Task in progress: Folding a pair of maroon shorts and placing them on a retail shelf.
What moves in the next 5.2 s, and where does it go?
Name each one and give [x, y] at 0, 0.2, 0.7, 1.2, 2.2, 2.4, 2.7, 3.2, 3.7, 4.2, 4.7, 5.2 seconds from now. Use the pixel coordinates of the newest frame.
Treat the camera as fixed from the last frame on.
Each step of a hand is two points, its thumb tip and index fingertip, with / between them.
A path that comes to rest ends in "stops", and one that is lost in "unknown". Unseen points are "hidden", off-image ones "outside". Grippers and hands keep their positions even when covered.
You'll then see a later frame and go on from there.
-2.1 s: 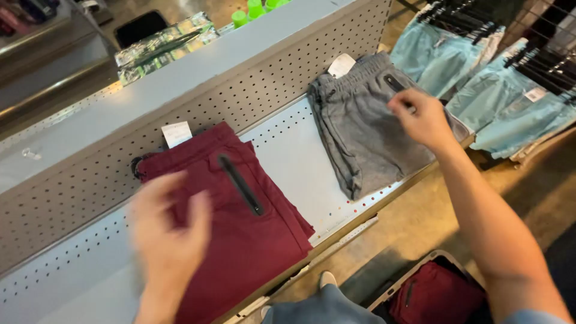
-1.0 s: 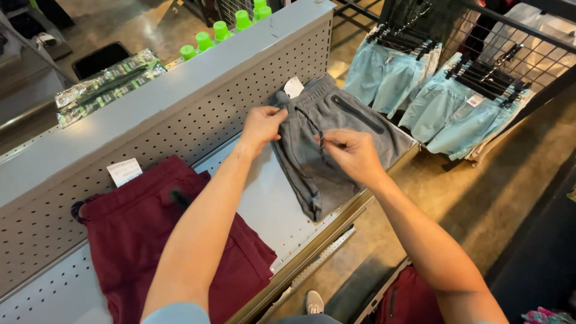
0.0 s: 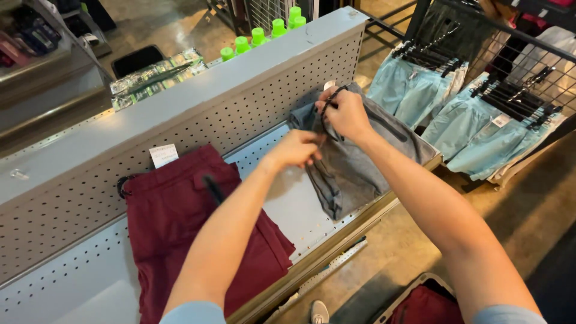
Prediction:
folded gray jogger pants: [360, 153] [358, 154] [357, 152] [359, 153] [361, 151] [360, 150] [360, 149] [360, 148] [359, 148] [359, 149] [357, 147] [323, 164]
left hand: [313, 150]/[321, 143] [323, 135]/[326, 117] [300, 113]/[300, 115] [254, 140]/[254, 142] [296, 107]/[295, 110] [302, 101]/[304, 106] [305, 115]/[308, 104] [306, 116]/[303, 99] [305, 113]/[304, 106] [307, 115]/[310, 117] [284, 130]/[286, 131] [152, 195]/[137, 190]
right hand: [318, 106]/[321, 104] [324, 102]/[329, 104] [312, 106]/[312, 106] [338, 113]/[337, 110] [338, 125]/[336, 126] [316, 111]/[317, 107] [317, 114]/[317, 95] [316, 112]/[317, 97] [320, 114]/[314, 108] [315, 108]/[316, 104] [336, 106]/[340, 98] [288, 164]/[291, 163]

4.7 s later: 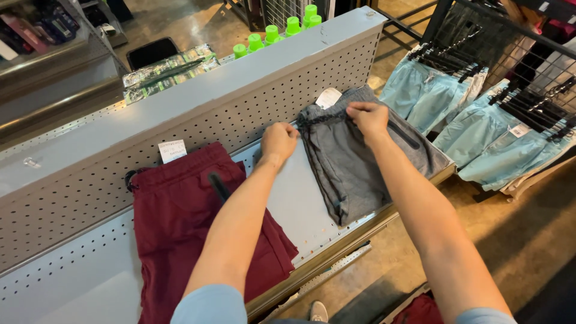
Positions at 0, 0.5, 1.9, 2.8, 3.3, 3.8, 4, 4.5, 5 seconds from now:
stack of folded maroon pants: [203, 229] [203, 229] [341, 143] [354, 158] [348, 235] stops
folded gray jogger pants: [367, 156] [333, 179] [333, 179] [333, 179] [333, 179] hidden hidden hidden hidden
left hand: [294, 133]/[295, 134] [159, 194]/[145, 189] [320, 156]/[301, 148] [303, 178]/[280, 152] outside/[281, 313] outside outside outside outside
right hand: [348, 112]/[352, 104] [296, 170]/[299, 168] [365, 113]/[368, 105] [312, 156]/[319, 117] outside/[334, 295] outside outside outside outside/[470, 320]

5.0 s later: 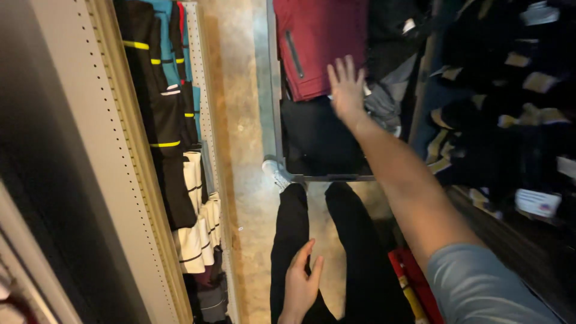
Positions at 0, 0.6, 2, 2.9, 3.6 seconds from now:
maroon jogger pants with black zipper: [320, 43] [338, 126] outside outside outside
left hand: [321, 261]/[314, 243] [378, 288]/[354, 217] unknown
right hand: [336, 89]/[331, 64] [379, 237]/[385, 218] unknown

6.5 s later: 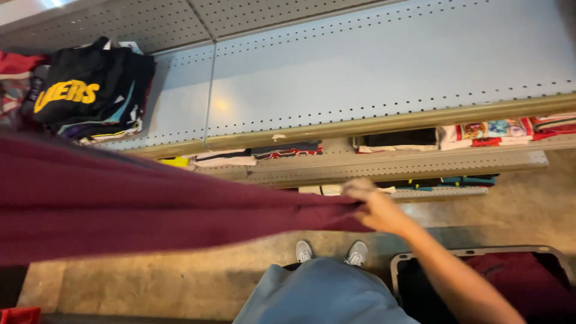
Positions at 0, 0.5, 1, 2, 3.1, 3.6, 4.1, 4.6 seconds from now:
maroon jogger pants with black zipper: [153, 212] [228, 187] [299, 22] [313, 72] [332, 60] [339, 78] [329, 67] [287, 77]
right hand: [356, 216]/[342, 197] [435, 198]/[432, 190] [539, 26]/[539, 2] outside outside [571, 26]/outside outside [306, 80]/[312, 56]

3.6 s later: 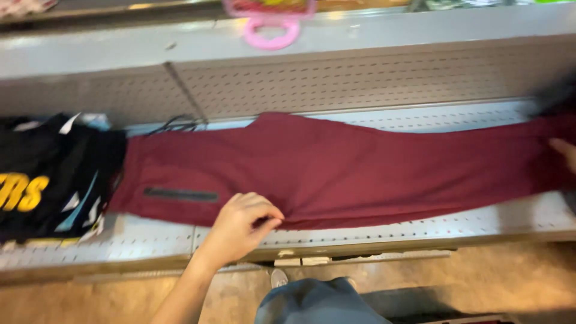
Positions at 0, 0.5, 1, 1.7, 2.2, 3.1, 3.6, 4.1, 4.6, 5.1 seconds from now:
maroon jogger pants with black zipper: [328, 176] [321, 169] [272, 172] [259, 178] [342, 161] [356, 171] [346, 178] [342, 181] [343, 182] [358, 177]
left hand: [276, 224]/[278, 221] [242, 210]/[229, 172] [148, 197]/[107, 200] [114, 178]/[109, 166] [322, 190]/[327, 147] [327, 155]/[326, 117] [350, 125]/[348, 111] [373, 152]/[375, 150] [370, 170]/[378, 167] [402, 118]/[408, 121]
right hand: [529, 149]/[551, 142] [521, 133]/[529, 120] [299, 188]/[305, 158] [282, 202]/[284, 180] [394, 154]/[385, 123] [411, 163]/[437, 144] [429, 100]/[420, 108] [369, 130]/[363, 125] [417, 121]/[420, 114] [450, 151]/[453, 153]

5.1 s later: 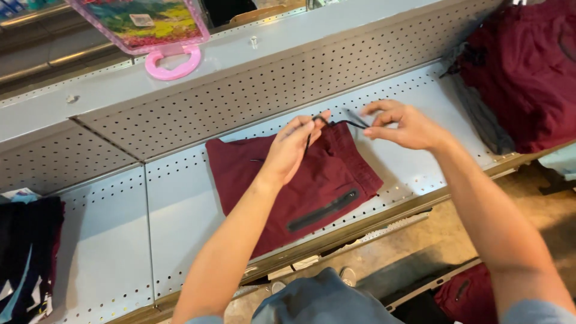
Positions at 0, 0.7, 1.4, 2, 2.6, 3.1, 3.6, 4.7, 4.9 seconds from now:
maroon jogger pants with black zipper: [295, 184] [292, 186] [292, 187] [292, 186] [293, 190] [294, 188] [289, 191] [405, 116] [528, 79]
left hand: [314, 120]/[320, 121] [320, 129]/[316, 110] [319, 136]/[322, 106] [333, 143]/[323, 132] [306, 165]/[301, 165] [297, 165]/[292, 155] [231, 164]/[224, 151] [361, 93]/[360, 84] [502, 55]/[482, 47]
right hand: [368, 136]/[372, 137] [333, 131]/[335, 122] [329, 124]/[338, 117] [335, 127]/[329, 126] [332, 117]/[332, 114] [337, 120]/[335, 102] [320, 161]/[318, 155] [480, 124]/[504, 97] outside

